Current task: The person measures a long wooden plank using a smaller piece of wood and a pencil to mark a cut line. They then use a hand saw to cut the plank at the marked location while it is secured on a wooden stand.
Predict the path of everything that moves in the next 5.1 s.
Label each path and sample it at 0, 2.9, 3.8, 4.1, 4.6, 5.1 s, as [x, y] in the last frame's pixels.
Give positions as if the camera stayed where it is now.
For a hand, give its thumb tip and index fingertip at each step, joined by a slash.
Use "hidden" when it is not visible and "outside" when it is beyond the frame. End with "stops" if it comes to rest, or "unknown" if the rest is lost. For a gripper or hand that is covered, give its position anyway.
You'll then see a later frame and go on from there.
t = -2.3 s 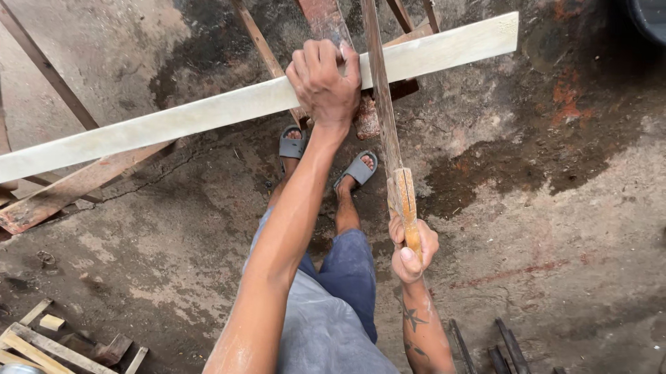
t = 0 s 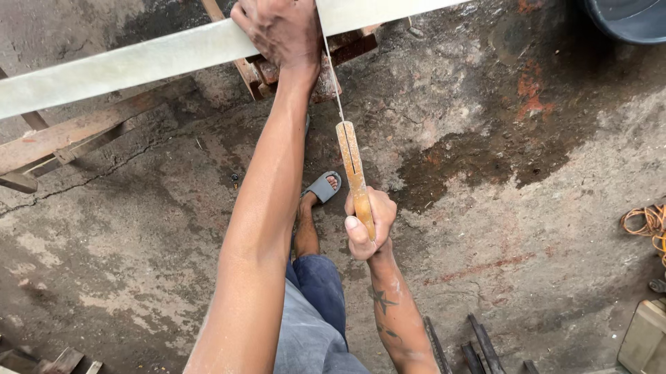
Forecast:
hand saw with wooden handle: [341, 116] [365, 153] [338, 91] [345, 108] [365, 162] [371, 175]
right hand: [350, 219]/[354, 214] [375, 256]/[371, 254] [350, 218]/[354, 218] [356, 240]/[356, 235] [370, 260]/[369, 260] [380, 268]/[375, 276]

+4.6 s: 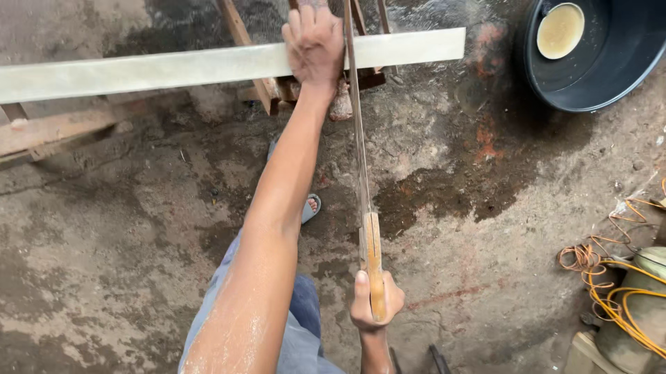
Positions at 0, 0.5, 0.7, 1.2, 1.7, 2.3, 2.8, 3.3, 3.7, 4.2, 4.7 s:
hand saw with wooden handle: [363, 177] [368, 188] [352, 104] [360, 100] [356, 88] [367, 159] [361, 185] [359, 175] [359, 119] [360, 127] [362, 119]
left hand: [327, 12]/[326, 29] [334, 13]/[325, 40] [329, 14]/[324, 36] [324, 19]/[320, 35] [324, 23]/[324, 38] [331, 24]/[326, 36] [321, 24]/[320, 39] [324, 17]/[321, 27] [325, 25]/[322, 40] [327, 27]/[324, 39] [327, 36]/[328, 50]
right hand: [364, 264]/[362, 265] [373, 271]/[368, 279] [355, 200]/[355, 210] [360, 188]/[357, 193] [358, 180]/[360, 192] [372, 249]/[375, 241] [359, 278]/[363, 274] [358, 269]/[359, 268] [357, 212]/[359, 224] [361, 222]/[362, 235] [361, 210]/[362, 217]

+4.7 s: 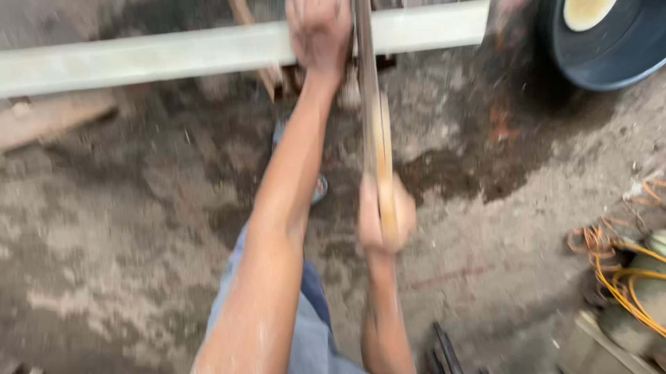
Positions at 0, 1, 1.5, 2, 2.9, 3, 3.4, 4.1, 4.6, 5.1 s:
hand saw with wooden handle: [371, 104] [374, 108] [375, 124] [375, 134] [366, 79] [374, 149] [371, 85] [385, 194] [388, 191] [393, 186]
left hand: [334, 11]/[336, 27] outside/[336, 19] [336, 7]/[336, 25] outside/[330, 20] [339, 11]/[335, 23] [337, 13]/[335, 29] [336, 8]/[334, 24] [339, 2]/[337, 18] [338, 4]/[336, 20] [340, 13]/[338, 27]
right hand: [369, 199]/[370, 206] [371, 209]/[370, 214] [375, 230]/[377, 233] [372, 232]/[371, 238] [366, 177]/[368, 187] [371, 238]/[373, 241] [368, 183]/[369, 192] [391, 304]/[394, 290] [397, 300]/[396, 293] [401, 289]/[403, 281]

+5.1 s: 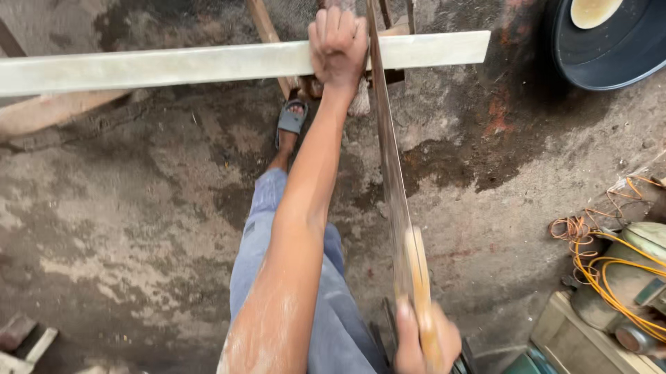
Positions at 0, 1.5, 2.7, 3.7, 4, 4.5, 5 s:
hand saw with wooden handle: [394, 187] [389, 114] [380, 134] [397, 193] [377, 88] [380, 134] [375, 142]
left hand: [354, 19]/[352, 32] [349, 1]/[348, 20] [347, 11]/[342, 23] [345, 21]/[341, 32] [346, 16]/[340, 27] [347, 24]/[342, 36] [344, 19]/[339, 31]
right hand: [396, 274]/[398, 267] [393, 211]/[393, 211] [383, 236]/[384, 241] [414, 300]/[418, 308] [380, 217]/[382, 224] [383, 250]/[388, 261] [373, 252]/[376, 258]

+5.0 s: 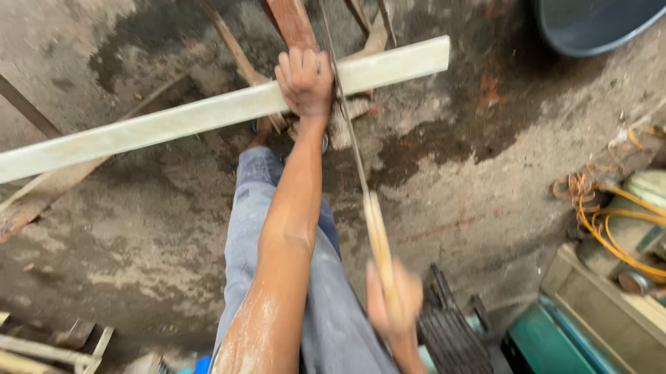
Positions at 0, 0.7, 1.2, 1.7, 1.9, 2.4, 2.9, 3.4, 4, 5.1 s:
hand saw with wooden handle: [360, 171] [362, 162] [354, 139] [349, 123] [367, 159] [371, 149] [364, 145] [367, 188] [362, 184] [358, 148]
right hand: [368, 270]/[372, 275] [367, 242]/[372, 246] [366, 230]/[370, 236] [365, 222]/[368, 228] [370, 216]/[374, 217] [368, 190]/[372, 190] [362, 181]/[365, 179] [377, 249]/[380, 244] [369, 258]/[370, 258] [360, 229]/[362, 236]

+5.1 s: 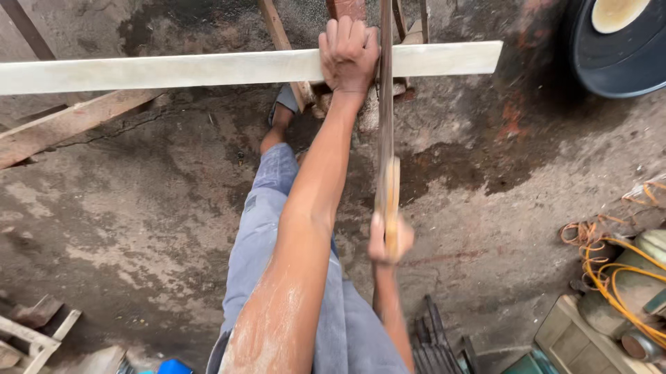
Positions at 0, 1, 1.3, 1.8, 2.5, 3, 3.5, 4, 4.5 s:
hand saw with wooden handle: [386, 140] [365, 156] [366, 109] [365, 99] [369, 190] [367, 178] [369, 160] [370, 126] [367, 120]
left hand: [367, 29]/[362, 41] [357, 21]/[350, 41] [355, 18]/[347, 41] [351, 15]/[345, 38] [353, 21]/[343, 38] stops
right hand: [375, 228]/[376, 236] [358, 233]/[361, 230] [360, 198]/[362, 204] [357, 191]/[359, 201] [362, 259]/[364, 257] [364, 251]/[366, 253] [361, 237]/[365, 240] [363, 217]/[364, 221] [360, 222]/[363, 232]

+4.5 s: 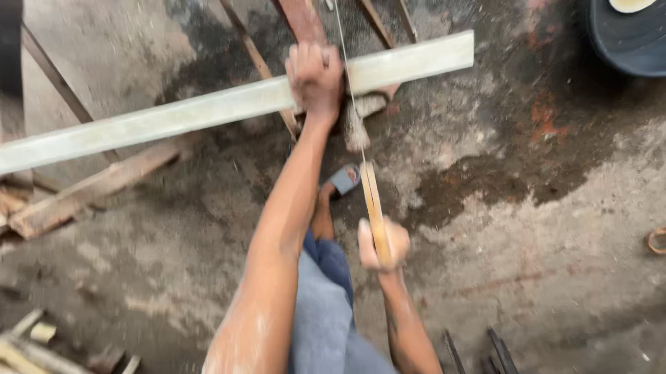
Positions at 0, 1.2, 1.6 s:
hand saw with wooden handle: [360, 140] [371, 231] [416, 193]
right hand: [368, 247]/[373, 258] [375, 319]/[377, 320] [423, 293]/[422, 287]

